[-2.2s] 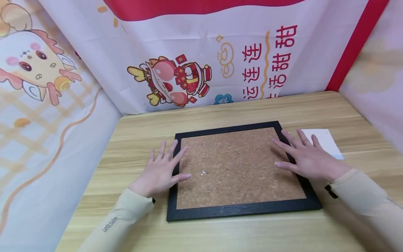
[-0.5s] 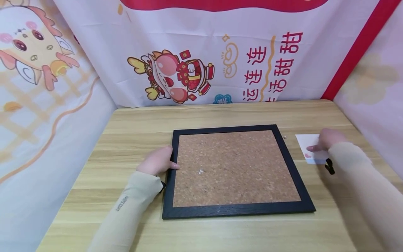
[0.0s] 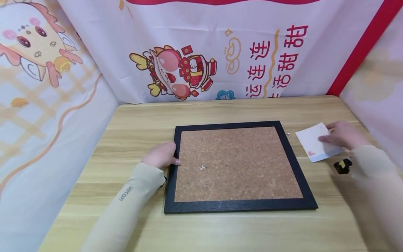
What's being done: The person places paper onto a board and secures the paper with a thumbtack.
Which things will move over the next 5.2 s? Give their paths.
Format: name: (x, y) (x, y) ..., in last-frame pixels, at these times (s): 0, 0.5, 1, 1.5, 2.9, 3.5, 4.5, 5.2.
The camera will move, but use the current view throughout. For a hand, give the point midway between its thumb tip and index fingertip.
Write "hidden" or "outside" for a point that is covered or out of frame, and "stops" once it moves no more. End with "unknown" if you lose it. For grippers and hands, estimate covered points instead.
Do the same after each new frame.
white note paper with blue edge: (319, 142) (312, 130) (278, 149) (253, 160) (232, 175) (230, 176) (232, 179) (232, 179)
left hand: (176, 159) (177, 158) (176, 152) (177, 155) (219, 189) (206, 177) (222, 179) (220, 177)
right hand: (319, 134) (317, 126) (281, 144) (256, 155) (235, 159) (232, 157) (231, 160) (244, 145)

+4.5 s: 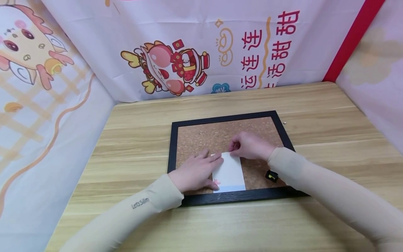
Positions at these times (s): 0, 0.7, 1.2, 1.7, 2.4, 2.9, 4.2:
small metal thumbtack: (285, 122) (285, 122) (285, 122) (285, 122) (283, 122) (285, 119) (259, 134)
right hand: (227, 153) (240, 138) (282, 108) (283, 120) (281, 123) (283, 120) (256, 137)

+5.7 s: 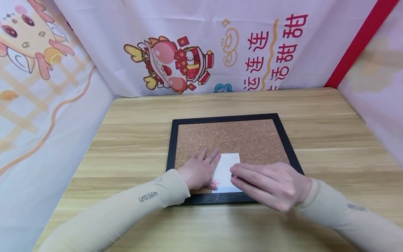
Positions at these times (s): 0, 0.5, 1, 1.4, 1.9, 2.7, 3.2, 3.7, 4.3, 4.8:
small metal thumbtack: (232, 175) (230, 175) (233, 152) (234, 154) (225, 162) stops
right hand: (234, 182) (231, 182) (231, 152) (230, 153) (223, 159) stops

